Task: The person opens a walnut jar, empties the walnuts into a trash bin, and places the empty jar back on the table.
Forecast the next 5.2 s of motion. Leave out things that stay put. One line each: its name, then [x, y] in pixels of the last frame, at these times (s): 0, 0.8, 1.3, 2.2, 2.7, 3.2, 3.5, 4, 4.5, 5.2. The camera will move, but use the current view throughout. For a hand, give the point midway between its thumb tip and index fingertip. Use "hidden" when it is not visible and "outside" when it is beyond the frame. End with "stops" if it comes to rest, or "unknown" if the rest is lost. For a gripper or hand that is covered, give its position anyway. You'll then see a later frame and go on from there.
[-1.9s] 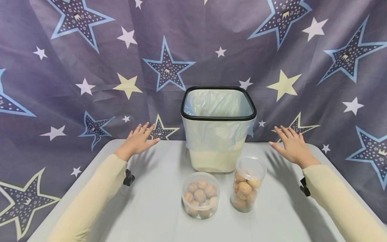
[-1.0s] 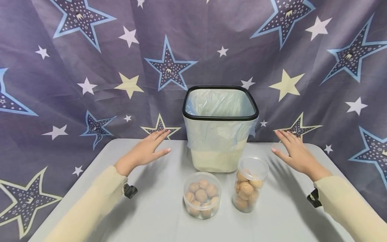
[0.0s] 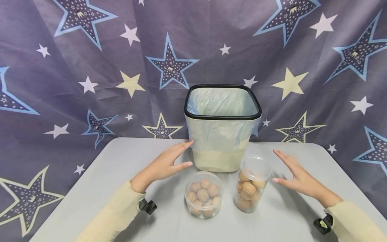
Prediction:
tall clear plastic jar of walnuts: [250, 187] [250, 187] [250, 187] [251, 186] [251, 185] [250, 186] [249, 187] [246, 184] [242, 179] [233, 176]
clear round jar lid: [256, 168] [256, 168] [256, 168] [256, 167] [256, 168] [255, 168] [252, 168] [243, 164] [230, 159] [213, 156]
left hand: [189, 152] [214, 156] [230, 159] [249, 163] [254, 164] [254, 166] [251, 165] [241, 161] [227, 157] [212, 155]
right hand: [270, 164] [259, 178] [251, 183] [244, 187] [242, 192] [241, 192] [240, 192] [241, 187] [239, 185] [234, 180]

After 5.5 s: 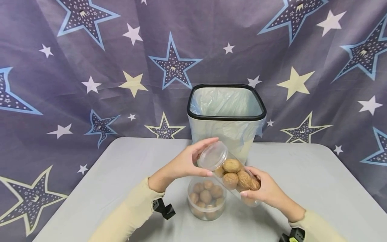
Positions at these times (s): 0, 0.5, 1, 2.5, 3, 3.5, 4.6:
left hand: [212, 155] [209, 156] [208, 158] [208, 152] [206, 158] [204, 161] [208, 152]

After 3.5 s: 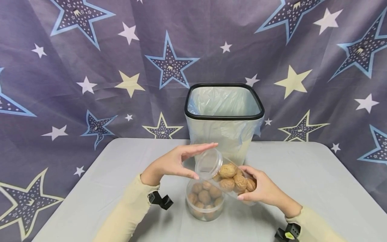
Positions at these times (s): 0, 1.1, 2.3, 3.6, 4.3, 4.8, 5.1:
clear round jar lid: [209, 163] [211, 156] [212, 157] [208, 161] [210, 156] stops
left hand: [202, 162] [206, 152] [199, 153] [202, 157] [205, 154] stops

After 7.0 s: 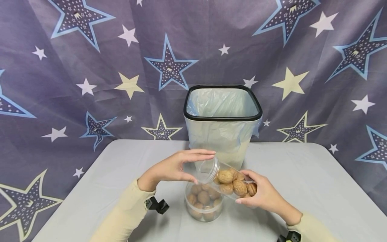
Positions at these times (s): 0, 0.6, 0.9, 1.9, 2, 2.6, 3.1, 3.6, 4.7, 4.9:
clear round jar lid: [206, 169] [207, 169] [207, 167] [206, 161] [206, 160] [207, 159] [204, 167] [203, 172] [206, 161] [206, 160]
left hand: [202, 170] [202, 170] [203, 168] [203, 159] [203, 158] [202, 156] [198, 170] [198, 171] [202, 159] [203, 157]
right hand: [233, 186] [232, 187] [232, 186] [230, 181] [230, 180] [231, 179] [231, 185] [229, 187] [230, 180] [229, 179]

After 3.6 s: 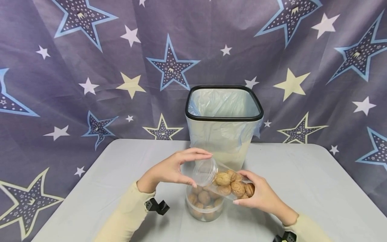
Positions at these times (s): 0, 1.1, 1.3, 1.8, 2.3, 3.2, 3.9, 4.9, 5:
tall clear plastic jar of walnuts: [229, 182] [230, 175] [229, 174] [230, 173] [232, 179] [232, 182] [232, 180] [231, 175] [232, 175]
clear round jar lid: [204, 171] [208, 160] [207, 160] [208, 159] [209, 166] [209, 169] [210, 167] [205, 158] [204, 158]
left hand: [200, 171] [204, 159] [204, 157] [203, 154] [200, 166] [200, 167] [202, 165] [199, 158] [198, 158]
right hand: [230, 187] [231, 180] [230, 179] [231, 178] [233, 183] [232, 186] [232, 184] [233, 180] [233, 180]

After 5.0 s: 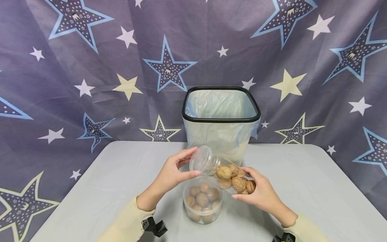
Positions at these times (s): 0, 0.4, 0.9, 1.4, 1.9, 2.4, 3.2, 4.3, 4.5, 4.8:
tall clear plastic jar of walnuts: [230, 177] [232, 177] [235, 178] [240, 177] [245, 177] [251, 174] [266, 161] [272, 133] [273, 127] [273, 119]
clear round jar lid: [201, 160] [193, 162] [184, 165] [173, 169] [162, 180] stops
left hand: [195, 159] [187, 161] [178, 164] [167, 168] [157, 176] [154, 177] [160, 167] [176, 125] [179, 119] [184, 110]
right hand: [231, 182] [233, 182] [237, 183] [242, 183] [247, 183] [252, 180] [267, 167] [275, 144] [277, 139] [278, 130]

